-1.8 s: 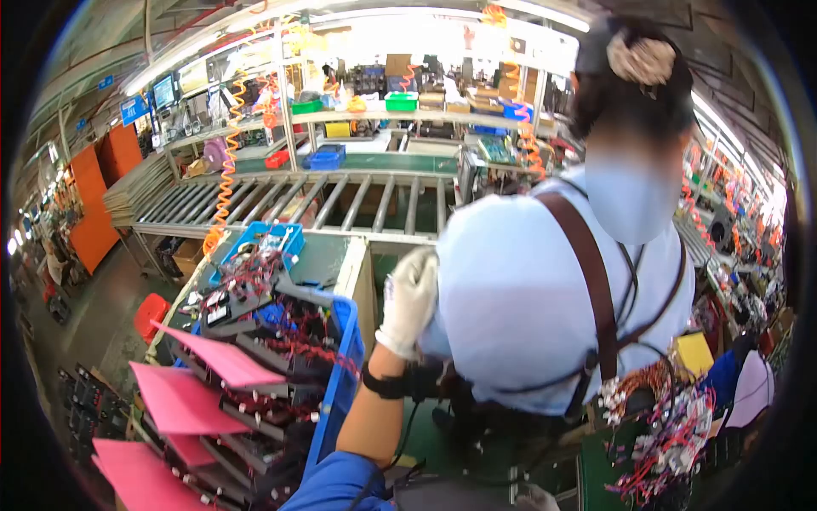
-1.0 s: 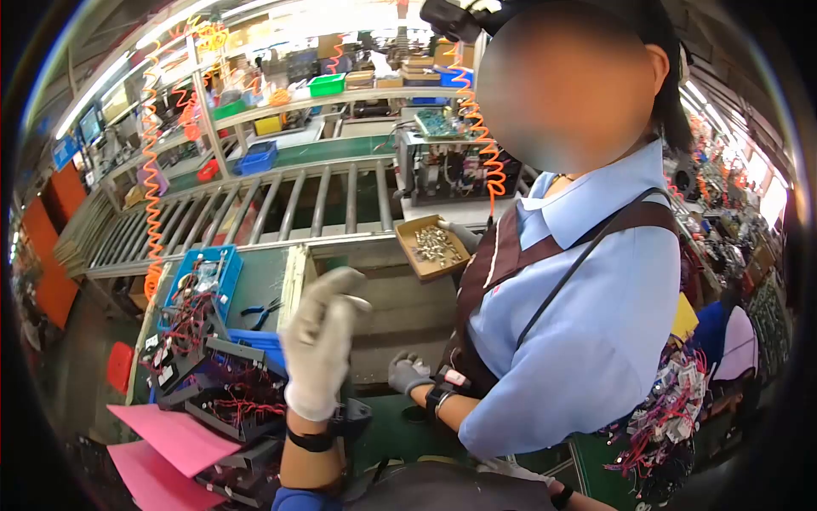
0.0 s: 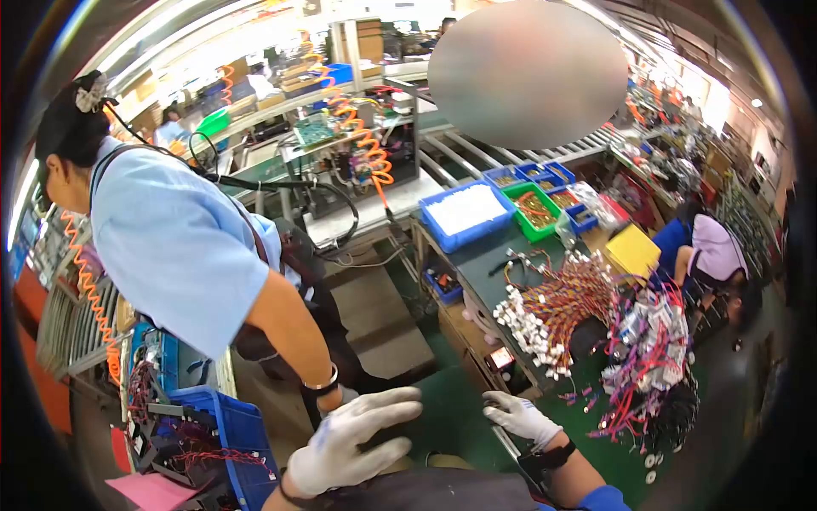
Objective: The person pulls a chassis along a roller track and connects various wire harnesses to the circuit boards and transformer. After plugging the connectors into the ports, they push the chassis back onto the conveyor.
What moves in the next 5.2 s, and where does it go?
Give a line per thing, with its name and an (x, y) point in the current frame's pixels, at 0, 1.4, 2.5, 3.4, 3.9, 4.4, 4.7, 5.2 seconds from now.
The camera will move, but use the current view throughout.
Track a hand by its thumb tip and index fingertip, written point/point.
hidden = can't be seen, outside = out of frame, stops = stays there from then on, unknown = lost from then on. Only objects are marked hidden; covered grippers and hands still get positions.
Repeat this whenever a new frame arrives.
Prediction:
metal chassis with circuit boards and transformers: (351, 153) (351, 153) (356, 147) (350, 156) (343, 163) (315, 136) stops
orange coiled air hose: (355, 125) (355, 125) (334, 99) (387, 85) (408, 84) (391, 101) (377, 93) (377, 93)
black sleeved cable: hidden hidden hidden hidden (347, 135) (347, 135) (340, 120) (327, 95)
left hand: (407, 447)/(416, 408) (389, 181)/(367, 174) (292, 182)/(275, 171) (295, 184)/(284, 176) (277, 198)/(264, 189) (254, 142)/(254, 147) (311, 106)/(315, 98) (311, 76)/(311, 77)
right hand: (484, 413)/(485, 396) (533, 221)/(531, 217) (386, 132)/(384, 136) (429, 120)/(427, 129) (443, 118)/(440, 127) (420, 135)/(420, 142) (414, 128)/(420, 130) (340, 98)/(339, 83)

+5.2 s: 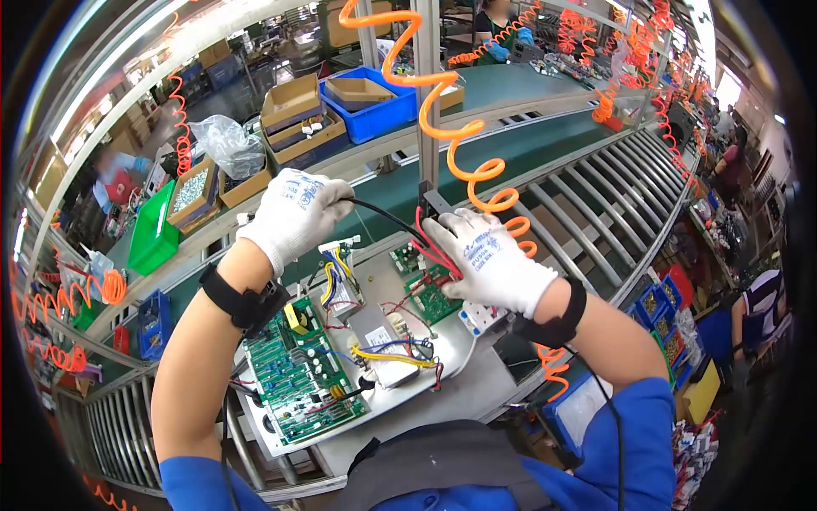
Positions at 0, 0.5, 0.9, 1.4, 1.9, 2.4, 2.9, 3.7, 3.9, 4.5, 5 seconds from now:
black sleeved cable: (386, 215) (404, 231) (411, 253) (400, 243) stops
thin red and black twisted wire: (396, 307) (396, 307) (396, 307) (256, 299) (377, 303) hidden hidden hidden hidden (316, 287) (316, 287)
grey-white wire: (465, 360) (465, 360) (465, 360) (465, 360) (465, 360) (463, 355) (460, 347) (437, 296) (446, 275) (460, 289) (461, 294)
left hand: (348, 206)/(346, 197) (388, 214)/(386, 201) (429, 277)/(423, 271) (206, 285)/(201, 271) (356, 306)/(367, 294) (207, 331)/(191, 326) (349, 388)/(349, 359) (381, 402)/(382, 371) (364, 413)/(364, 382) (237, 410)/(230, 385) (237, 420)/(231, 400)
right hand: (451, 286)/(436, 223) (470, 270)/(463, 256) (460, 266)/(449, 246) (467, 267)/(454, 239) (532, 240)/(553, 231) (476, 365)/(463, 354) (458, 358)/(461, 354) (398, 264)/(401, 268) (408, 235)/(413, 237) (421, 271)/(421, 270) (419, 272)/(419, 272)

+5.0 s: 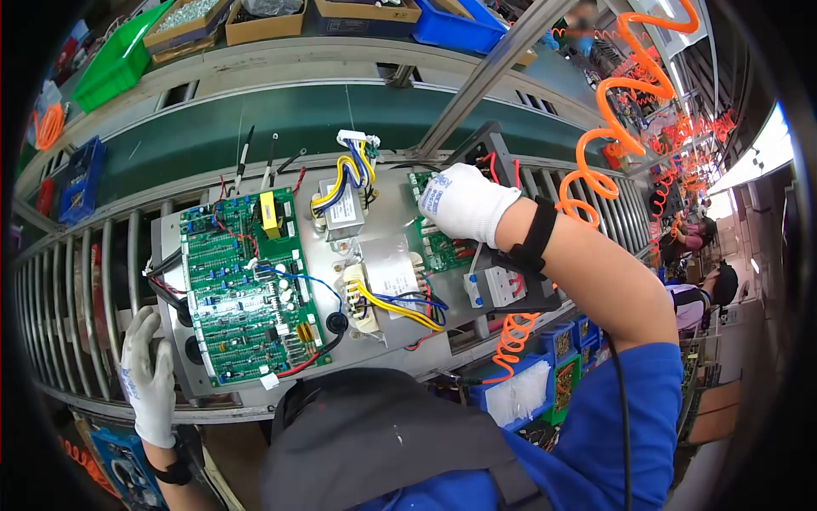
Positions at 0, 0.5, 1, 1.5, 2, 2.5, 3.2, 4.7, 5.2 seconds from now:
grey-white wire: (476, 255) (477, 253) (484, 242) (487, 239) (492, 234) (492, 234) (492, 234) hidden hidden
yellow and blue wire harness: (403, 308) (403, 308) (403, 308) (403, 308) (448, 353) (302, 337) (466, 289) (282, 332) (283, 329)
red and green wire harness: (423, 336) (423, 336) (423, 336) (423, 336) (423, 336) (428, 322) hidden (458, 270) (460, 273)
left hand: (158, 348)/(153, 316) (160, 347)/(156, 320) (158, 348)/(152, 324) (147, 363)/(136, 326) (439, 337)/(456, 299) (218, 330)/(258, 303) (504, 326)/(502, 303) (215, 338)/(224, 319) (213, 333)/(222, 314)
right hand: (448, 215)/(445, 214) (447, 216)/(441, 213) (436, 217)/(430, 209) (468, 291)/(449, 227) (531, 402)/(506, 367) (450, 371)/(446, 311) (595, 324)/(586, 283) (452, 232)/(441, 218) (447, 233)/(442, 217)

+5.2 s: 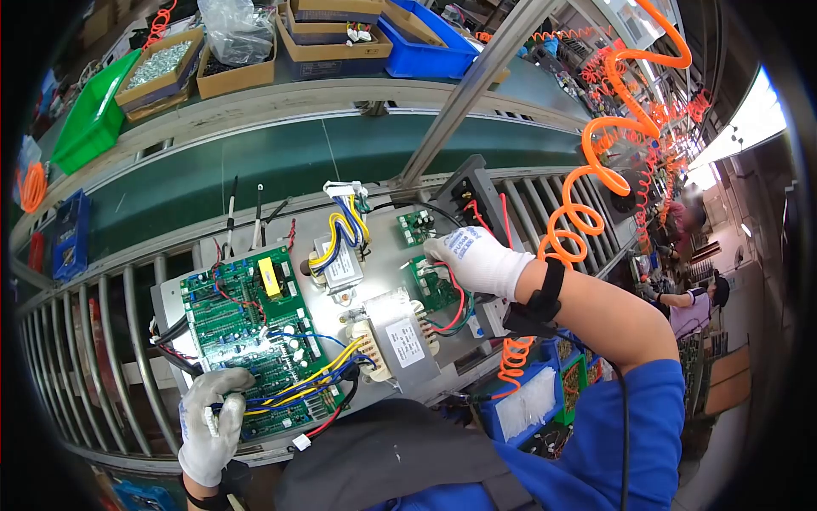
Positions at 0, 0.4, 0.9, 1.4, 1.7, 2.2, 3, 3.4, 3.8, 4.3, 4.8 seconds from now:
yellow and blue wire harness: (300, 386) (302, 384) (297, 383) (305, 371) (316, 382) (316, 392) (313, 380) stops
red and green wire harness: (458, 304) (461, 316) (452, 301) (409, 294) (432, 292) (454, 289) (465, 309) (469, 301) (471, 302) (474, 317) (486, 304)
left hand: (237, 401)/(242, 383) (234, 397)/(238, 379) (228, 399)/(234, 377) (247, 422)/(244, 399) (255, 439)/(256, 420) (253, 433)/(256, 420) (247, 399)/(249, 387) stops
right hand: (442, 272)/(435, 256) (444, 266)/(431, 260) (449, 258)/(425, 253) (441, 262)/(427, 252) (444, 258)/(429, 256) (452, 255)/(431, 249) (451, 259)/(436, 256) (451, 256)/(438, 257) (455, 262)/(433, 255) (437, 283)/(439, 269) (442, 264)/(437, 254)

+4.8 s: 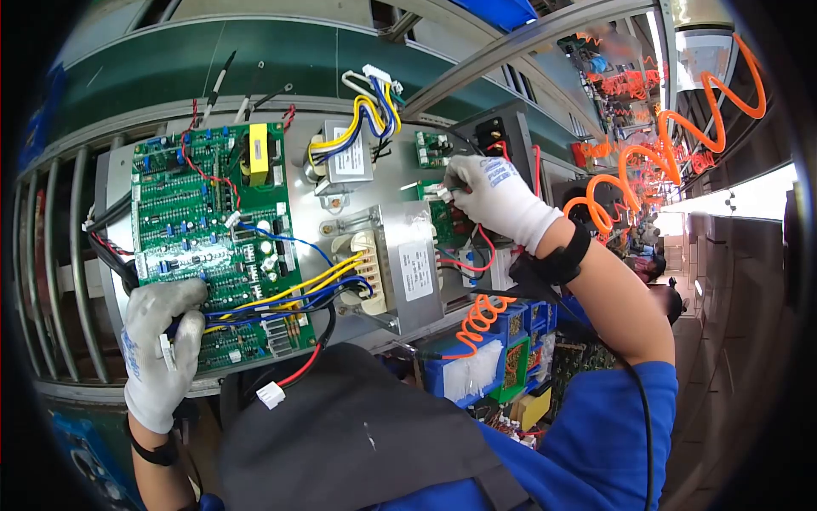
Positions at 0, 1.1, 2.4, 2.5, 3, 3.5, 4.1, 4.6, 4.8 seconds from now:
red and green wire harness: (488, 253) (488, 234) (485, 236) (485, 238) (488, 236) (489, 240) (486, 249) (480, 256) (482, 259)

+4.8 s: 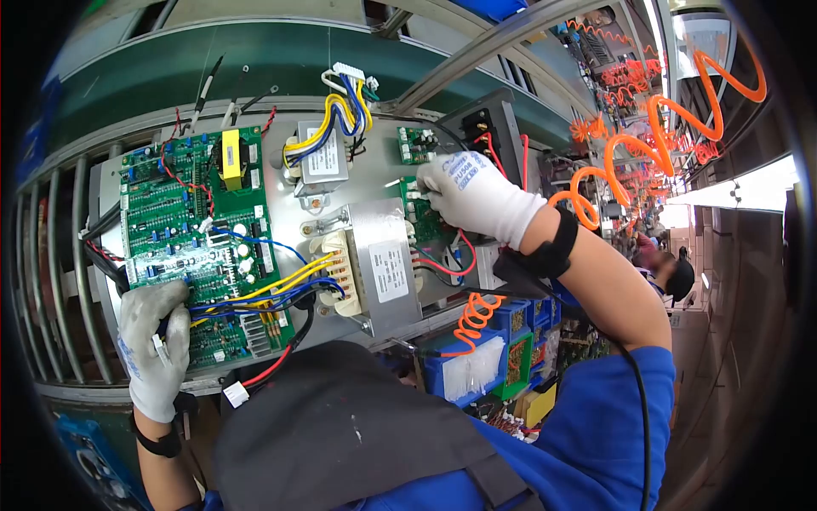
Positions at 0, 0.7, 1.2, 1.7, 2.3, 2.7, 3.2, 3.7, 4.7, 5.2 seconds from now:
black sleeved cable: (428, 123) (428, 123) (431, 125) (435, 128) (417, 94) (395, 117) (523, 104) (468, 79) hidden hidden
yellow and blue wire harness: (266, 295) (264, 301) (239, 286) (343, 186) (396, 335) (396, 335) (396, 335) (396, 335) (396, 335) hidden
left hand: (173, 311)/(178, 292) (173, 315)/(177, 298) (185, 330)/(188, 314) (467, 120)/(455, 112) (420, 32)/(411, 21) (309, 26)/(346, 1) (242, 75)/(249, 39) (665, 7)/(636, 0) (257, 382)/(253, 374) (186, 402)/(181, 369)
right hand: (430, 194)/(429, 187) (423, 196)/(425, 186) (525, 198)/(512, 158) (519, 272)/(532, 197) (515, 271)/(531, 199) (522, 270)/(539, 201) (596, 149)/(565, 158) (537, 175)/(515, 178) (284, 299)/(296, 274) (297, 368)/(283, 329)

